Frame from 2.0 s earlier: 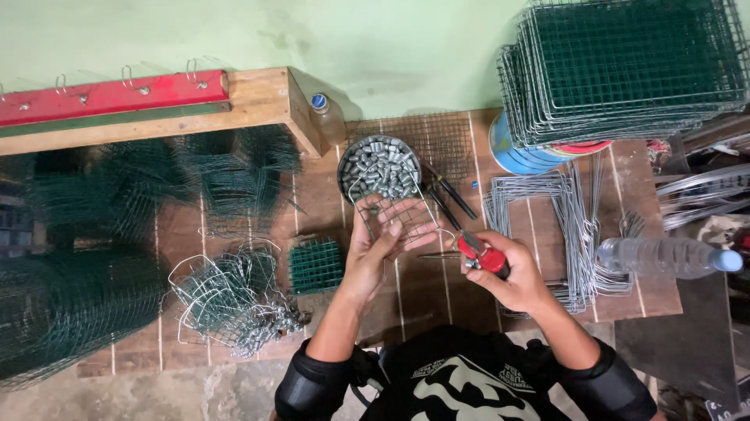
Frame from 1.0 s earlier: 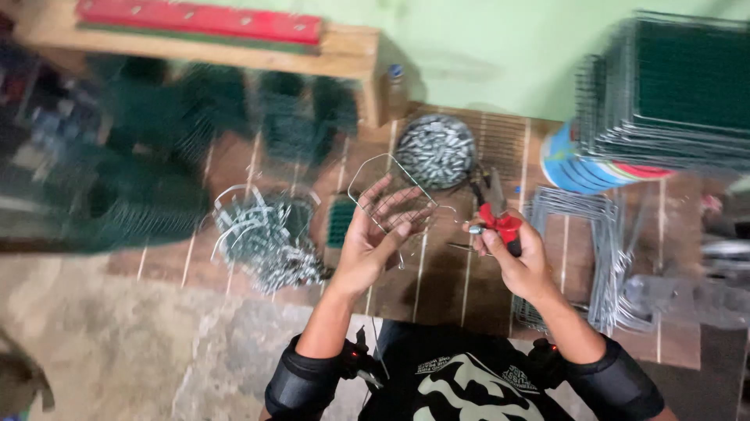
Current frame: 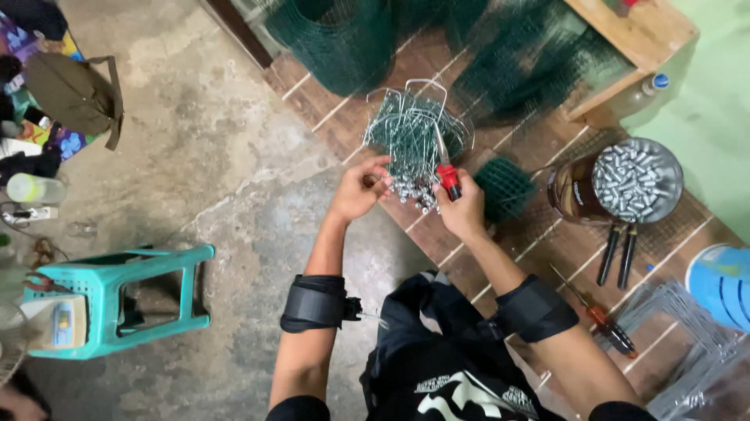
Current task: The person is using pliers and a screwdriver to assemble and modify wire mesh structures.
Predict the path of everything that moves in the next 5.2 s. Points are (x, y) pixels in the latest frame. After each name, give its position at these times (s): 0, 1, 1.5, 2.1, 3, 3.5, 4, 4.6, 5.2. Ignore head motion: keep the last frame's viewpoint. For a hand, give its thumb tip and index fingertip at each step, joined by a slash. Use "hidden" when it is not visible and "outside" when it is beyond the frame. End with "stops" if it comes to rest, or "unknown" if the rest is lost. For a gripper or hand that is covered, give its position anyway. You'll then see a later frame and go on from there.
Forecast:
red-handled pliers: (448, 174) (511, 276) (551, 316) (749, 412) stops
left hand: (390, 182)/(391, 160) (411, 217)/(412, 217) (459, 281)/(462, 275) (516, 313)/(508, 303) (659, 412)/(668, 419) (654, 410)/outside (650, 408)/outside outside outside
right hand: (436, 185)/(447, 173) (490, 288)/(508, 272) (507, 314)/(528, 290) outside outside outside outside outside outside

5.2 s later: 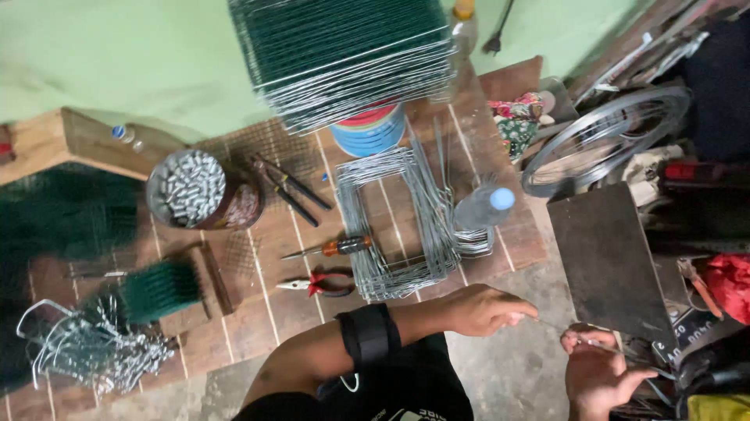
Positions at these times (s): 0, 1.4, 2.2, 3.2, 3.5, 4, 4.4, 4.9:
U-shaped bent wire: (562, 331) (236, 248) (177, 306) (134, 317) (141, 316) (142, 315) (145, 312) (149, 308)
left hand: (510, 321)/(532, 317) (222, 296)/(225, 286) (148, 350)/(157, 347) (105, 374)/(114, 366) (99, 372)/(99, 354) (102, 365)/(106, 348) (109, 361)/(112, 345) (113, 356)/(118, 340)
right hand: (659, 373)/(585, 342) (270, 283)/(275, 283) (228, 336)/(215, 319) (167, 297)/(162, 291) (179, 297)/(175, 288) (182, 304)/(177, 292) (193, 291)/(184, 289) (185, 289)/(188, 286)

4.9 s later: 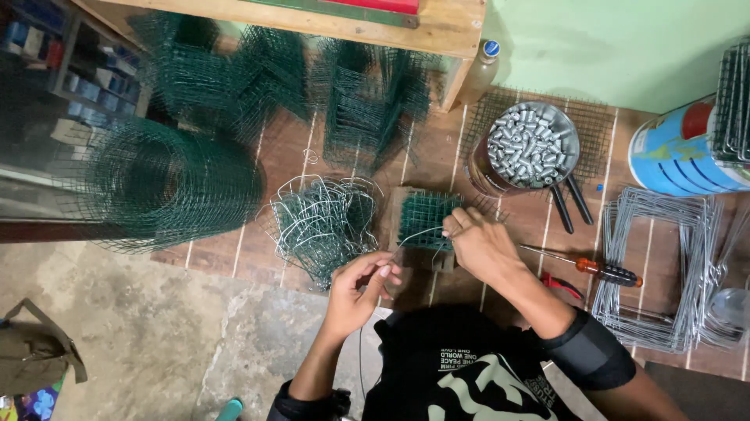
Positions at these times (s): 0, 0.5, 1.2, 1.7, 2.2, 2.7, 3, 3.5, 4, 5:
U-shaped bent wire: (420, 236) (421, 235) (424, 234) (422, 230) (424, 221) (423, 216) (425, 219) (425, 221) (417, 215) (419, 206)
left hand: (385, 269)/(392, 255) (389, 266)/(397, 254) (391, 270)/(399, 256) (391, 263)/(395, 251) (408, 258)/(385, 252) (409, 254)/(391, 233) (408, 253)/(392, 235) (408, 253)/(388, 246) (396, 257)/(385, 243) (391, 253)/(390, 235)
right hand: (451, 233)/(453, 231) (449, 230)/(447, 225) (452, 226)/(455, 200) (451, 227)/(455, 201) (439, 264)/(450, 193) (442, 261)/(443, 195) (443, 261)/(446, 191) (448, 265)/(448, 201) (447, 269)/(451, 205) (452, 244)/(452, 212)

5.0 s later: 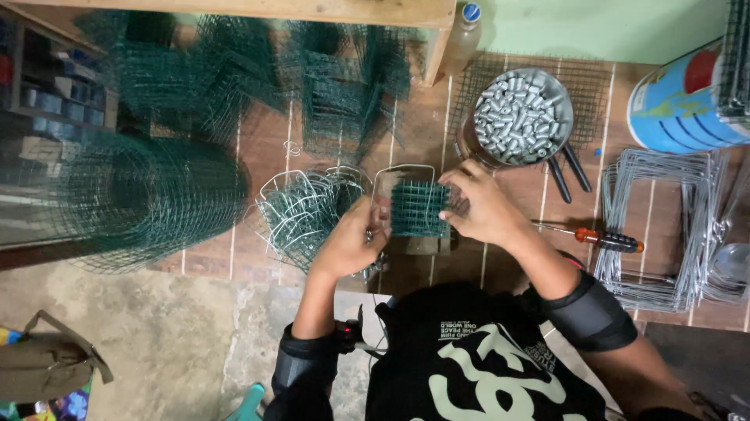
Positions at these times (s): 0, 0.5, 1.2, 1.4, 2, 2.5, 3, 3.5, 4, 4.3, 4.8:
U-shaped bent wire: (404, 181) (407, 181) (410, 163) (407, 157) (404, 149) (466, 132) (533, 116) (549, 134) (542, 161) (540, 163) (516, 161)
small green mesh square: (420, 207) (420, 212) (419, 210) (418, 207) (420, 208) (489, 202) (525, 192) (529, 204) (525, 203) (523, 203) (502, 202)
left hand: (381, 233)/(377, 215) (391, 230)/(390, 199) (398, 212)/(394, 187) (396, 206)/(390, 182) (398, 200)/(374, 204) (432, 172)/(447, 187) (498, 177)/(507, 145) (515, 178)/(528, 166) (503, 132)/(494, 179) (511, 137)/(493, 177) (494, 138)/(469, 177)
right hand: (443, 217)/(440, 184) (449, 198)/(446, 187) (445, 190)/(446, 185) (446, 185)/(441, 179) (459, 207)/(445, 181) (534, 197)/(534, 171) (570, 210)/(592, 178) (563, 222)/(574, 188) (557, 225)/(572, 195) (548, 228)/(557, 198) (526, 226)/(530, 194)

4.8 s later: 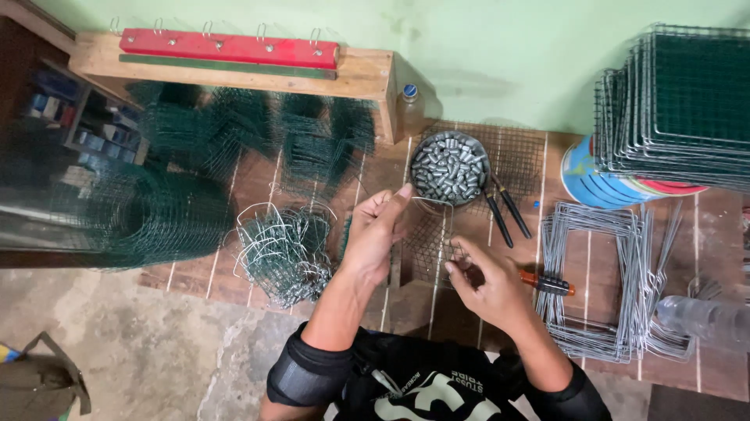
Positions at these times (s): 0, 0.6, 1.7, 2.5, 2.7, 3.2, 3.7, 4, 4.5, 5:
U-shaped bent wire: (431, 210) (469, 184) (493, 159) (460, 174) (502, 185) (501, 192) (503, 177) (493, 157) (493, 158) (506, 165)
small green mesh square: (428, 246) (457, 230) (519, 205) (513, 198) (498, 220) (489, 220) (494, 208) (483, 191) (487, 185) (497, 188)
left hand: (406, 191)/(385, 220) (426, 221)/(435, 196) (439, 226)/(449, 206) (419, 219)/(426, 195) (446, 238)/(457, 218) (448, 244)/(454, 221) (448, 231)/(453, 212) (442, 213)/(446, 193) (442, 213)/(447, 195) (454, 215)/(460, 198)
right hand: (449, 268)/(451, 240) (484, 245)/(492, 222) (549, 217)/(562, 194) (554, 213)/(560, 191) (546, 212)/(549, 191) (540, 211)/(531, 195) (532, 217)/(539, 190) (515, 223)/(517, 202) (511, 227)/(526, 200) (517, 236)/(527, 218)

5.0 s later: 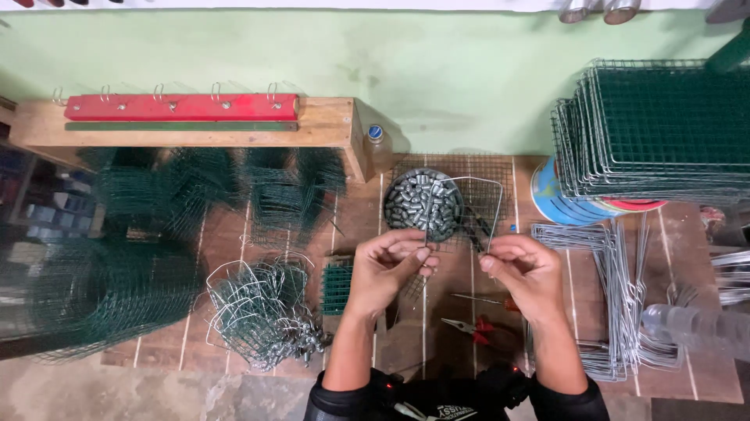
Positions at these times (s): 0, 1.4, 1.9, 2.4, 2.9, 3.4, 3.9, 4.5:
U-shaped bent wire: (464, 196) (465, 207) (457, 218) (454, 212) (457, 211) (457, 212) (456, 210) (446, 211)
small green mesh square: (459, 220) (459, 230) (450, 240) (452, 238) (454, 241) (453, 241) (453, 239) (444, 242)
left hand: (422, 253)/(425, 235) (424, 258)/(426, 244) (420, 248)/(427, 241) (422, 243)/(424, 241) (425, 243)/(426, 245) (422, 240)/(425, 246) stops
right hand: (486, 263)/(493, 244) (481, 267)/(489, 251) (480, 272)/(488, 256) (489, 261)/(481, 251) (483, 261)/(474, 265) (480, 262)/(470, 262) (485, 260)/(477, 266) (475, 264)/(474, 260)

